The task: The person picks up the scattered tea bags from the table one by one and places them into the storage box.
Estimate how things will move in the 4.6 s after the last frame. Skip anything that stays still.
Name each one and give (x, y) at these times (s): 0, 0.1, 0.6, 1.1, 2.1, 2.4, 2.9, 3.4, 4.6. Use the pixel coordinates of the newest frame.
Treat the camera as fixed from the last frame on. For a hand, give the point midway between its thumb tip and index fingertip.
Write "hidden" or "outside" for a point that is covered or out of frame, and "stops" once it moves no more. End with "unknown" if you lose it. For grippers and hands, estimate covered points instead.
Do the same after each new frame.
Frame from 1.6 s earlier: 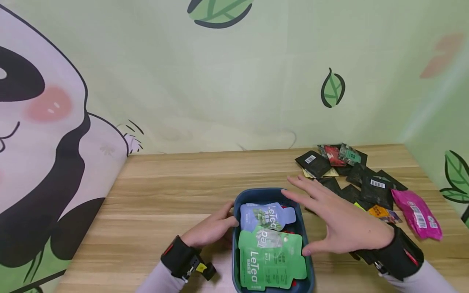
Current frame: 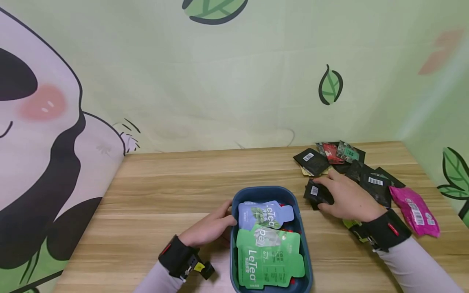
small black tea bag: (317, 194) (317, 194) (308, 193) (284, 207) (278, 231) stops
small black tea bag: (327, 191) (327, 191) (327, 191) (327, 191) (327, 191) (327, 191) (324, 197) (322, 198) (308, 192)
right hand: (307, 190) (306, 188) (296, 190) (273, 203) (301, 181) (310, 183) (311, 192) (310, 194) (299, 188)

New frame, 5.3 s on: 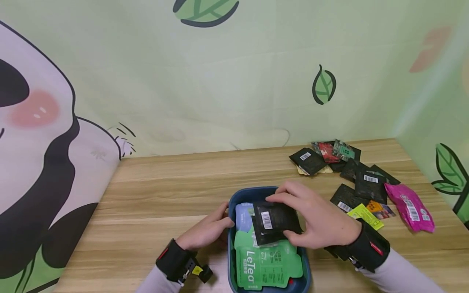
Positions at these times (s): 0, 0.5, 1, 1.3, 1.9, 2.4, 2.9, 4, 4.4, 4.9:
small black tea bag: (277, 218) (265, 211) stops
pink tea pouch: (410, 208) (410, 208) (410, 208) (409, 208) (408, 208) (403, 196) (327, 184) (264, 271) (269, 280) (269, 280)
right hand: (268, 210) (280, 193) (321, 168) (346, 168) (387, 189) (382, 181) (309, 178) (248, 262) (252, 262) (276, 231)

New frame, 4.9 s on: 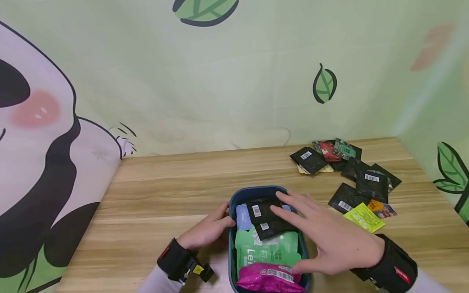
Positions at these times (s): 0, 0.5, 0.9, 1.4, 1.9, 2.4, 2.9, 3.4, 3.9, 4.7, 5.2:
yellow tea bag: (364, 217) (364, 217) (364, 217) (355, 223) (354, 221) (309, 221) (266, 239) (247, 244) stops
right hand: (277, 231) (322, 218) (338, 219) (338, 217) (337, 213) (295, 218) (254, 241) (267, 225) (307, 200) (349, 183) (348, 183)

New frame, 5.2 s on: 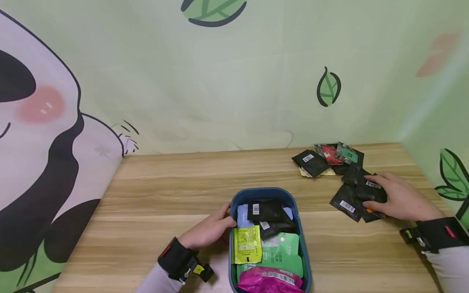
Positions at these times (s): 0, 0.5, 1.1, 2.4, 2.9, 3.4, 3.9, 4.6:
large black tea bag: (371, 190) (350, 195) (300, 240) (282, 245) stops
teal patterned tea bag: (392, 185) (392, 185) (392, 185) (392, 185) (374, 186) stops
right hand: (350, 186) (331, 190) (283, 232) (320, 184) (352, 178) (357, 180) stops

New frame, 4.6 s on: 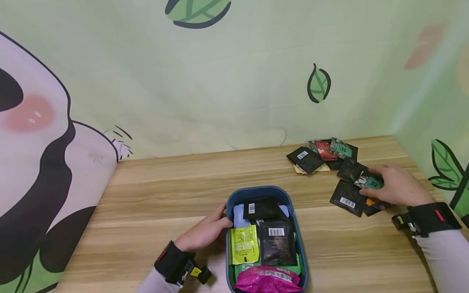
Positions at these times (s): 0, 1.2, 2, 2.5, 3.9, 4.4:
teal patterned tea bag: (369, 181) (366, 180) (282, 215) (252, 212) stops
right hand: (352, 176) (352, 178) (267, 209) (241, 206) (329, 165) (336, 166)

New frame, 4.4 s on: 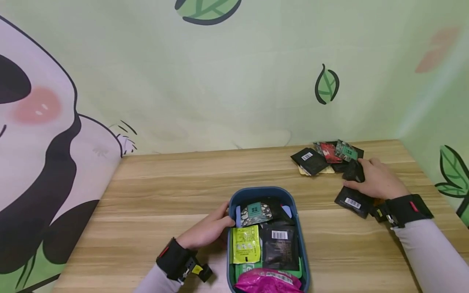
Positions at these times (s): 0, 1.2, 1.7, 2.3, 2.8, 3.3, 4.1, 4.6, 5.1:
black tea bag with barcode: (354, 172) (326, 171) (286, 231) (280, 248) stops
flat black tea bag: (354, 201) (354, 201) (354, 201) (354, 201) (354, 201) (338, 209) (335, 209) (333, 208) (321, 189)
right hand: (340, 168) (315, 168) (272, 219) (277, 220) (310, 205) (321, 206) (321, 204) (321, 203) (308, 186)

